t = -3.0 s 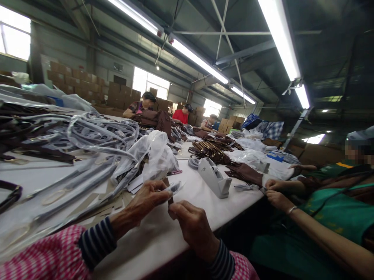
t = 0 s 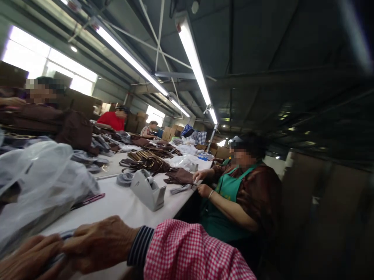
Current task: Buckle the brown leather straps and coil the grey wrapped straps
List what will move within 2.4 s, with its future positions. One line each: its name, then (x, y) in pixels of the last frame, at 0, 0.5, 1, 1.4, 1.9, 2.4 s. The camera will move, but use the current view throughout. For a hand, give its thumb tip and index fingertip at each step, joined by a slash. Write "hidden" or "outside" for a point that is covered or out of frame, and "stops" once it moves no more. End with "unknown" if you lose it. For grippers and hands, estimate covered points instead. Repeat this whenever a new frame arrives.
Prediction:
grey wrapped leather strap: hidden (75, 226) (66, 233) (65, 228) (62, 220) (59, 212)

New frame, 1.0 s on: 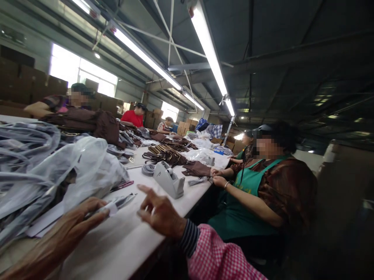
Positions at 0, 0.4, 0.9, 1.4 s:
grey wrapped leather strap: (111, 208) (110, 203) (108, 197) (105, 191)
right hand: (140, 212)/(139, 184) (181, 174)/(183, 176) (183, 172)/(183, 174) (183, 183)/(186, 187)

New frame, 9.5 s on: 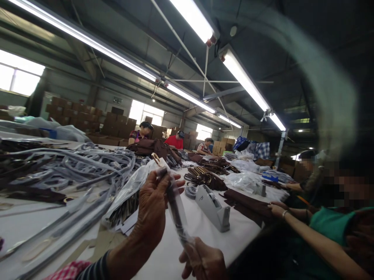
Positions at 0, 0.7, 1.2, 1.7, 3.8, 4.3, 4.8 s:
grey wrapped leather strap: (175, 206) (176, 192) (194, 206) (198, 211) (200, 202) (206, 223) (203, 222)
left hand: (174, 171)/(170, 172) (172, 175)/(170, 174) (165, 168)/(171, 176) (190, 218)/(188, 225) (198, 205)/(192, 215) (209, 217)/(203, 235) (208, 215)/(198, 229)
right hand: (188, 238)/(182, 261) (182, 194)/(181, 212) (211, 205)/(222, 221) (205, 208)/(217, 221) (245, 254)/(235, 229) (217, 221)/(208, 216) (211, 223)/(207, 222)

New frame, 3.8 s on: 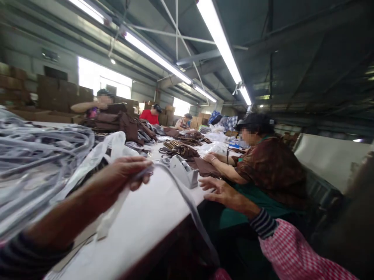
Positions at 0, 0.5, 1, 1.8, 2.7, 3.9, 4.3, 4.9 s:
grey wrapped leather strap: (164, 169) (170, 185) (168, 185) (182, 177) (167, 192) (138, 168) (174, 189) (136, 157)
left hand: (161, 171)/(156, 180) (171, 179)/(167, 194) (171, 178)/(163, 191) (177, 186)/(179, 192) (165, 196)/(166, 202) (150, 161)/(155, 160) (173, 186)/(167, 206) (130, 141)/(141, 142)
right hand: (204, 200)/(199, 185) (181, 182)/(174, 179) (177, 184)/(174, 185) (194, 170)/(189, 172) (161, 202)/(155, 217) unknown

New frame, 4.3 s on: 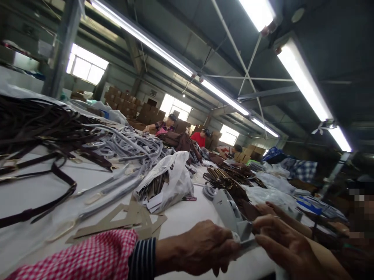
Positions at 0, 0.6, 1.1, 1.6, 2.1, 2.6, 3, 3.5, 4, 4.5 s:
grey wrapped leather strap: (243, 243) (207, 184) (218, 207) (198, 233) (211, 227) (212, 202) (205, 236) (197, 247) (200, 259) (200, 259)
left hand: (243, 238)/(229, 260) (210, 169)/(218, 173) (218, 214)/(214, 217) (199, 233)/(181, 254) (218, 198)/(225, 223) (218, 209)/(217, 207) (205, 265)/(203, 259) (194, 251)/(189, 256) unknown

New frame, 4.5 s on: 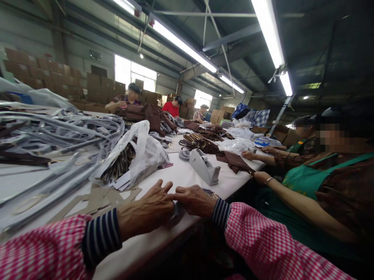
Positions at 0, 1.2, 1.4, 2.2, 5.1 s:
grey wrapped leather strap: (176, 208) (163, 200) (167, 201) (169, 194) (159, 188)
left hand: (166, 214)/(165, 218) (161, 216)/(170, 201) (163, 210)/(175, 201) (167, 202)/(163, 206) (164, 174)/(165, 184)
right hand: (182, 204)/(173, 202) (171, 206)/(167, 200) (174, 205)/(168, 197) (176, 191)/(173, 182) (186, 202)/(181, 203)

